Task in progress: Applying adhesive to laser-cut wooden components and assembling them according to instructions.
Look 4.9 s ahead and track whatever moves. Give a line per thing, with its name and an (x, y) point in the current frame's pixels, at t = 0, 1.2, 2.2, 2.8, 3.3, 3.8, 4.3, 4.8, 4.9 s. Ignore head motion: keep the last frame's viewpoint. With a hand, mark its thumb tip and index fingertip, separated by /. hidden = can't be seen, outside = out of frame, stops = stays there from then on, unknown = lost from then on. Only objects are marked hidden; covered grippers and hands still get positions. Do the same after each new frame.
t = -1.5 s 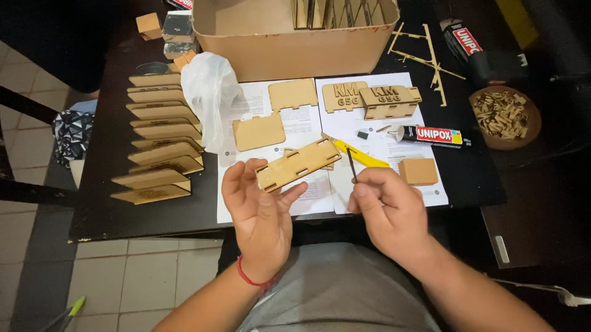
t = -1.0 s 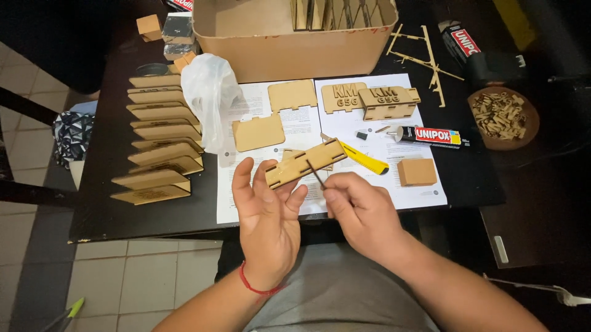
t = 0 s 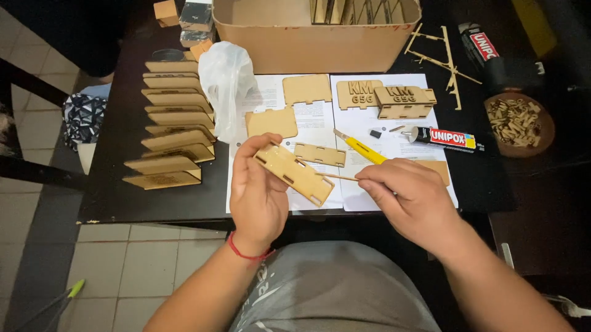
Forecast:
slotted wooden base plate: (295, 173) (319, 186) (320, 203) (323, 205) (333, 203) (336, 190) (338, 165) (351, 169) (351, 168)
thin wooden stick: (338, 177) (334, 214) (338, 181) (332, 198) (336, 177) (341, 177) (335, 180) (329, 173) (330, 174)
left hand: (245, 161)/(261, 142) (293, 150)/(317, 140) (300, 163)/(325, 151) (297, 170)/(320, 149) (300, 179)/(317, 149) (298, 178)/(304, 141) (300, 178)/(293, 147) (315, 186)/(299, 143) (314, 186)/(301, 144)
right hand: (368, 178)/(354, 178) (362, 206)/(353, 207) (364, 176)/(353, 178) (363, 187)/(355, 189) (365, 175)/(357, 179) (372, 183)/(361, 179) (358, 203)/(353, 191) (357, 196)/(350, 186) (358, 195)/(352, 186)

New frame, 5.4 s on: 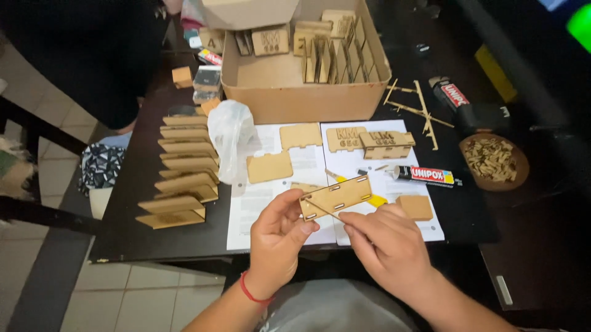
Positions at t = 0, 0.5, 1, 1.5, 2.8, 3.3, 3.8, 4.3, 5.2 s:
slotted wooden base plate: (336, 197) (329, 188) (332, 185) (331, 188) (330, 187) (326, 188) (329, 190) stops
thin wooden stick: (324, 210) (331, 202) (332, 198) (322, 206) (319, 204) (326, 200) (319, 206) (323, 199) (327, 215)
left hand: (313, 223)/(302, 194) (312, 214)/(300, 186) (311, 214)/(296, 183) (311, 214)/(295, 183) (309, 215)/(294, 183) (306, 215)/(290, 183) (309, 215)/(294, 183) stops
right hand: (350, 227)/(342, 217) (356, 219)/(348, 209) (359, 217)/(350, 207) (355, 218)/(340, 209) (354, 216)/(339, 208) (359, 216)/(345, 206) (354, 219)/(339, 211) (355, 213)/(341, 206) (361, 216)/(344, 211)

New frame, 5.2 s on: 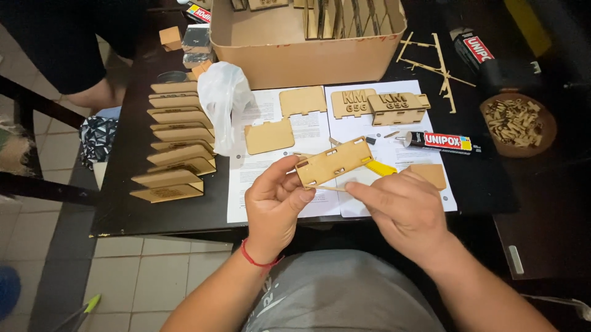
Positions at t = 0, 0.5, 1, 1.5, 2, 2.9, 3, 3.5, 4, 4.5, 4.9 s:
slotted wooden base plate: (334, 162) (330, 172) (328, 180) (328, 181) (322, 160) (319, 163) (319, 164) (311, 165) (310, 158) (320, 156) (317, 159)
thin wooden stick: (331, 188) (331, 181) (334, 183) (345, 187) (349, 183) (335, 171) (340, 167) (339, 174) (361, 154) (330, 169) (355, 143)
left hand: (312, 193)/(294, 157) (307, 190)/(292, 159) (318, 196)/(313, 164) (317, 194)/(317, 164) (300, 191)/(285, 163) (304, 204)/(283, 185) (303, 204)/(280, 185) (293, 203)/(269, 183) (285, 193)/(270, 166) (289, 184)/(286, 163) (288, 185)/(284, 164)
right hand: (368, 190)/(350, 184) (365, 192)/(351, 184) (389, 172)/(363, 174) (400, 166)/(375, 169) (374, 203)/(366, 193) (358, 191)/(352, 181) (363, 187)/(357, 178) (364, 195)/(357, 183) (381, 177)/(377, 166) (356, 181)/(351, 175) (378, 159)/(374, 153)

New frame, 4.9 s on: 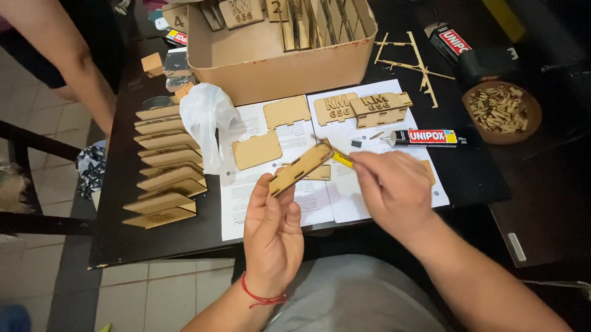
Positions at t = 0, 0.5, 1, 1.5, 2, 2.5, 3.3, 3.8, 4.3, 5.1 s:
slotted wooden base plate: (301, 169) (292, 184) (289, 193) (290, 193) (293, 199) (295, 205) (303, 234) (305, 229) (311, 232) (319, 236)
thin wooden stick: (334, 149) (317, 180) (341, 192) (334, 188) (329, 181) (332, 199) (327, 202) (329, 221) (324, 229) (326, 202)
left hand: (274, 198)/(269, 177) (259, 207)/(251, 176) (253, 210)/(249, 179) (253, 209)/(251, 177) (256, 215)/(255, 182) (257, 212)/(261, 181) (269, 208)/(296, 185) (271, 208)/(298, 184) (278, 210)/(304, 185) (288, 215)/(312, 190)
right hand: (358, 163)/(354, 158) (352, 177)/(345, 175) (372, 190)/(362, 185) (373, 191)/(363, 185) (365, 183)/(358, 179) (364, 188)/(356, 183) (352, 193)/(347, 190) (359, 211)/(349, 206) (362, 215)/(346, 209) (362, 199)/(353, 195)

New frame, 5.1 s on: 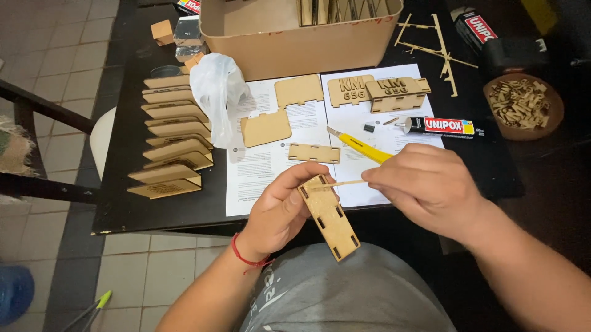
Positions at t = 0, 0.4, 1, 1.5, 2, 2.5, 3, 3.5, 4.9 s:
slotted wooden base plate: (329, 218) (327, 218) (336, 214) (338, 210) (326, 226) (323, 225) (318, 218) (317, 227) (324, 228)
thin wooden stick: (338, 184) (341, 201) (332, 194) (336, 185) (343, 181) (344, 188) (353, 205) (354, 199) (342, 234)
left hand: (298, 194)/(324, 171) (298, 195)/(324, 171) (301, 201)/(323, 174) (303, 202)/(318, 172) (294, 199)/(320, 179) (292, 195)/(319, 176) (292, 187)/(323, 173) (296, 192)/(331, 182) (302, 198)/(336, 184)
right hand: (376, 182)/(367, 178) (373, 190)/(363, 186) (367, 185)/(360, 183) (373, 176)/(359, 179) (379, 174)/(364, 171) (375, 180)/(367, 178) (385, 195)/(376, 191) (390, 184)/(380, 183) (373, 226)/(365, 219)

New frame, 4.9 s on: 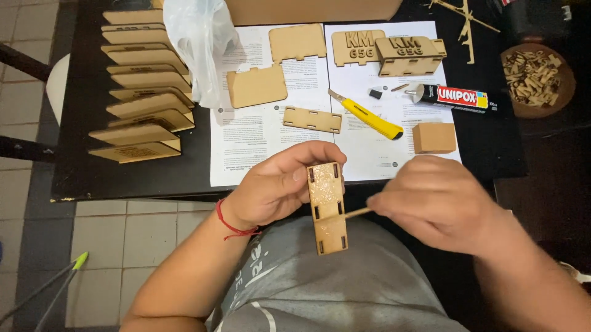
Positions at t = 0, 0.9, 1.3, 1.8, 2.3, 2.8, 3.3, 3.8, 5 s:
slotted wooden base plate: (328, 208) (317, 190) (326, 196) (324, 196) (320, 199) (317, 205) (319, 202) (324, 202) (330, 189)
thin wooden stick: (346, 215) (354, 214) (335, 203) (332, 195) (365, 188) (345, 180) (348, 188) (357, 171) (347, 181)
left hand: (305, 173)/(342, 158) (292, 156)/(329, 141) (301, 160)/(336, 147) (302, 160)/(335, 146) (298, 163)/(332, 149) (295, 168)/(330, 155) (298, 168)/(333, 155) (301, 168)/(334, 154) (297, 163)/(325, 140)
right hand: (384, 208)/(374, 199) (396, 212)/(385, 207) (367, 196)/(362, 189) (364, 188)/(359, 183) (397, 179)/(394, 175) (377, 174)/(378, 173) (387, 174)/(387, 174) (389, 170)/(390, 174) (381, 172)/(380, 172)

